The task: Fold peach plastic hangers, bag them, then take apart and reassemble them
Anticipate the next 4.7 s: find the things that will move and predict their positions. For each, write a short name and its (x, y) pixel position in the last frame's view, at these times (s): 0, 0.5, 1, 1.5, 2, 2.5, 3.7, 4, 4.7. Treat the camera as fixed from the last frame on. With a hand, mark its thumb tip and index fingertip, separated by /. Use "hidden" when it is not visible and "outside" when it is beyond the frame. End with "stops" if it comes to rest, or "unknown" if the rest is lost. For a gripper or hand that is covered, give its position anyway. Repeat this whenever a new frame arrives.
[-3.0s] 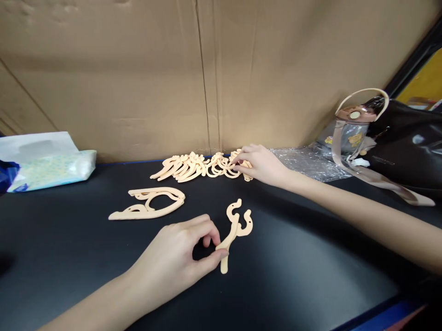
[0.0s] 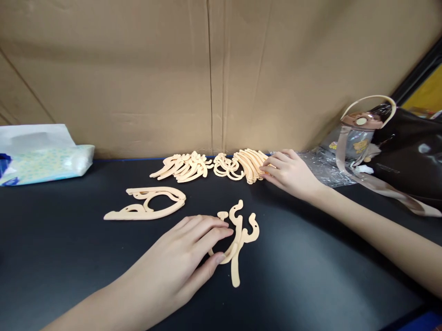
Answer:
peach plastic hanger hook: (222, 246) (222, 274) (216, 257) stops
peach grooved hanger arm: (268, 166) (241, 181) (239, 203) (239, 203) (239, 203) (239, 203) (239, 203) (235, 202) (230, 200)
peach grooved hanger arm: hidden hidden hidden hidden hidden (271, 166) (231, 196) stops
left hand: (218, 251)/(235, 238) (222, 263)/(242, 254) (208, 227)/(218, 209) (218, 232)/(218, 207) (218, 236)/(221, 210) (217, 237)/(223, 211) (213, 230)/(216, 206) stops
right hand: (263, 172)/(262, 173) (262, 192)/(255, 194) (265, 193)/(262, 192) (265, 172)/(266, 169) (263, 173)/(265, 169) (266, 171)/(267, 169) (257, 199)/(252, 201) (257, 207)/(256, 207) (255, 203)/(252, 204)

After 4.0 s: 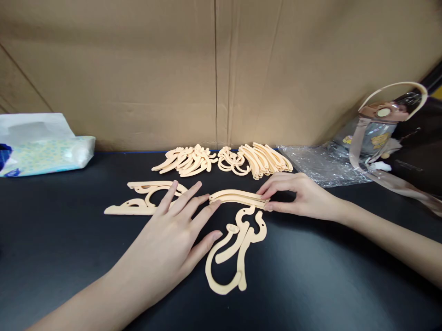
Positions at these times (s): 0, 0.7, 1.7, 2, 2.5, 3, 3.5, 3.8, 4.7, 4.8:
peach plastic hanger hook: (219, 260) (219, 260) (219, 260) (219, 260) (221, 267) (229, 265) (252, 200) (255, 186) (250, 201) (249, 202)
peach grooved hanger arm: (242, 200) (236, 196) (235, 193) (237, 193) (237, 193) (237, 193) (237, 193) (234, 195) (243, 218) (242, 221)
peach notched hanger end piece: (240, 237) (240, 237) (240, 237) (240, 237) (240, 237) (240, 237) (240, 237) (240, 237) (245, 244) (249, 254)
left hand: (217, 229)/(221, 202) (219, 231)/(219, 199) (217, 228)/(219, 196) (242, 316)/(246, 235) (243, 312)/(244, 237) (227, 237)/(264, 240) (213, 224)/(220, 203) (211, 221)/(220, 204) (223, 248)/(236, 248) (228, 261)/(242, 255)
right hand: (265, 205)/(263, 204) (262, 200)/(259, 201) (260, 196)/(257, 196) (280, 189)/(260, 187) (280, 197)/(263, 193) (247, 292)/(240, 265) (264, 210)/(258, 217) (262, 197)/(257, 207) (259, 210)/(257, 221) (259, 212)/(256, 222)

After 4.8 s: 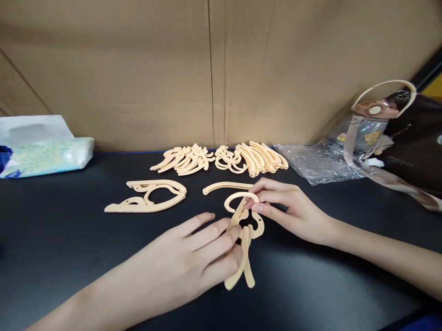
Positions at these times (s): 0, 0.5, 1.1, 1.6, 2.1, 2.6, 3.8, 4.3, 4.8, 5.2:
peach plastic hanger hook: (243, 198) (247, 183) (252, 191) (251, 194) (248, 197) (254, 198) (245, 197) (208, 179) (193, 179) (193, 180)
peach grooved hanger arm: (236, 216) (235, 224) (200, 236) (205, 234) (202, 239) (198, 238) (198, 240) (203, 227) (187, 236) (183, 244)
peach grooved hanger arm: (229, 185) (229, 185) (229, 185) (229, 185) (229, 185) (229, 185) (229, 185) (232, 185) (236, 201) (233, 214)
peach notched hanger end piece: (244, 246) (247, 257) (240, 280) stops
left hand: (223, 253)/(236, 248) (237, 293)/(248, 274) (227, 241)/(226, 251) (231, 241)/(231, 239) (235, 249)/(231, 250) (236, 246)/(229, 245) (234, 240)/(228, 246) (220, 221)/(218, 200) (210, 206)/(206, 212) (220, 213)/(216, 210)
right hand: (253, 206)/(250, 217) (251, 199)/(243, 207) (247, 213)/(245, 212) (246, 216)/(245, 220) (246, 221)/(247, 224) (243, 224)/(246, 227) (237, 225)/(239, 229) (248, 192)/(245, 184) (257, 184)/(269, 202) (254, 189)/(268, 209)

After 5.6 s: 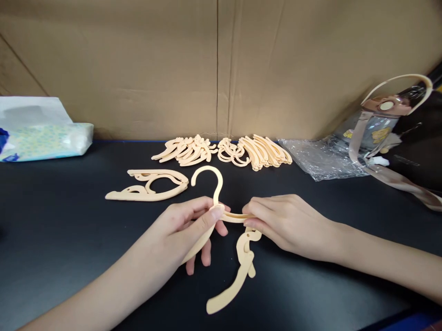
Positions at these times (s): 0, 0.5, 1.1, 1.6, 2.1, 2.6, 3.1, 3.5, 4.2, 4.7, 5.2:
peach plastic hanger hook: (211, 179) (224, 188) (226, 189) (226, 190) (231, 195) (231, 192) (231, 192) (227, 158) (256, 170) (267, 182) (275, 184)
peach grooved hanger arm: (197, 245) (189, 262) (188, 264) (188, 264) (191, 265) (202, 256) (207, 249) (225, 215) (237, 219) (248, 223) (253, 230)
peach grooved hanger arm: (240, 218) (249, 219) (249, 228) (250, 227) (250, 234) (249, 233) (248, 231) (255, 198) (284, 203) (310, 217) (307, 216)
peach notched hanger end piece: (242, 270) (242, 270) (242, 270) (242, 270) (242, 270) (242, 270) (242, 270) (242, 270) (242, 270) (242, 270) (248, 278)
left hand: (228, 208)/(225, 226) (231, 212)/(235, 234) (232, 215)/(241, 224) (233, 216)/(243, 226) (237, 223)/(248, 232) (237, 225)/(239, 236) (230, 225)/(220, 259) (225, 222)/(234, 200) (216, 231)/(238, 219) (223, 235)/(241, 231) (245, 295)/(232, 286)
right hand: (245, 220)/(251, 224) (250, 225)/(257, 230) (252, 234)/(257, 236) (253, 236)/(255, 236) (255, 246)/(256, 240) (254, 244)/(256, 240) (250, 238)/(255, 239) (253, 208)/(263, 209) (277, 210)/(296, 207) (290, 222)/(311, 213) (284, 234)/(288, 227)

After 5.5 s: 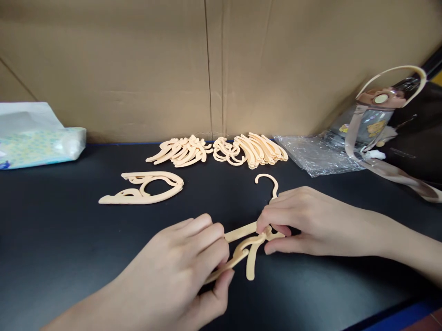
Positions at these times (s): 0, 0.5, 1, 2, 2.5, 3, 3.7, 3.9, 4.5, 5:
peach plastic hanger hook: (269, 183) (269, 183) (269, 180) (267, 178) (266, 179) (267, 180) (268, 181) (266, 185) (250, 184) (232, 201)
peach grooved hanger arm: (247, 230) (247, 230) (245, 229) (244, 230) (244, 231) (243, 231) (245, 227) (244, 226) (229, 235) (234, 228)
peach grooved hanger arm: (308, 215) (322, 218) (325, 219) (316, 215) (315, 215) (316, 216) (314, 211) (309, 207) (300, 206) (272, 205)
peach notched hanger end piece: (230, 264) (232, 246) (208, 226) (204, 241) (208, 232) (208, 235) (180, 214) (226, 203) (214, 233) (208, 211)
peach notched hanger end piece: (256, 246) (261, 256) (264, 250) stops
left hand: (222, 256)/(219, 278) (228, 250)/(227, 254) (211, 228)/(197, 251) (222, 244)/(199, 255) (221, 242)/(203, 253) (223, 240)/(204, 253) (207, 239)/(212, 248) (204, 226)/(230, 225) (216, 239)/(229, 228) (199, 226)/(221, 227)
right hand: (265, 247)/(265, 239) (242, 247)/(249, 242) (243, 239)/(240, 232) (243, 239)/(239, 234) (243, 240)/(242, 237) (243, 239)/(242, 237) (244, 237)/(251, 233) (249, 232)/(248, 235) (244, 235)/(249, 219) (249, 231)/(248, 212)

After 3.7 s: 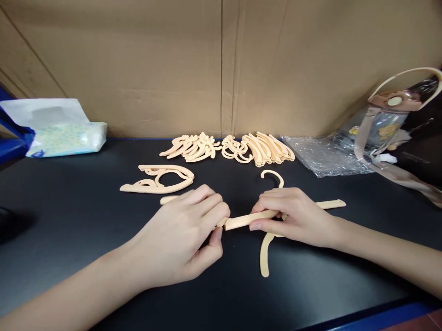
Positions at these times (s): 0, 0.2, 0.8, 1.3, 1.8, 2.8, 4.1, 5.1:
peach plastic hanger hook: (275, 177) (272, 180) (257, 179) (239, 194) (231, 196) (220, 220) (221, 195) (222, 194)
peach grooved hanger arm: (251, 218) (251, 217) (236, 224) (241, 219) (220, 216) (208, 205) (213, 187) (213, 180)
peach grooved hanger arm: (318, 206) (314, 202) (304, 200) (278, 199) (250, 221) (227, 232) (218, 218) (224, 220)
peach notched hanger end piece: (193, 202) (235, 194) (222, 221) (217, 202) (213, 184) (226, 195) (234, 189) (230, 176)
peach notched hanger end piece: (268, 239) (268, 239) (268, 239) (268, 239) (268, 239) (298, 232) (280, 210) (289, 222)
left hand: (217, 225)/(221, 234) (215, 213)/(237, 214) (224, 227)/(236, 218) (209, 215)/(228, 217) (207, 206)/(223, 200) (205, 204)/(216, 207) (245, 225)/(251, 230) (253, 230)/(265, 226)
right hand: (250, 227)/(256, 224) (255, 222)/(254, 226) (250, 226)/(255, 211) (255, 223)/(254, 205) (258, 222)/(240, 221) (286, 203)/(289, 217) (282, 218)/(281, 220) (279, 233)/(282, 230)

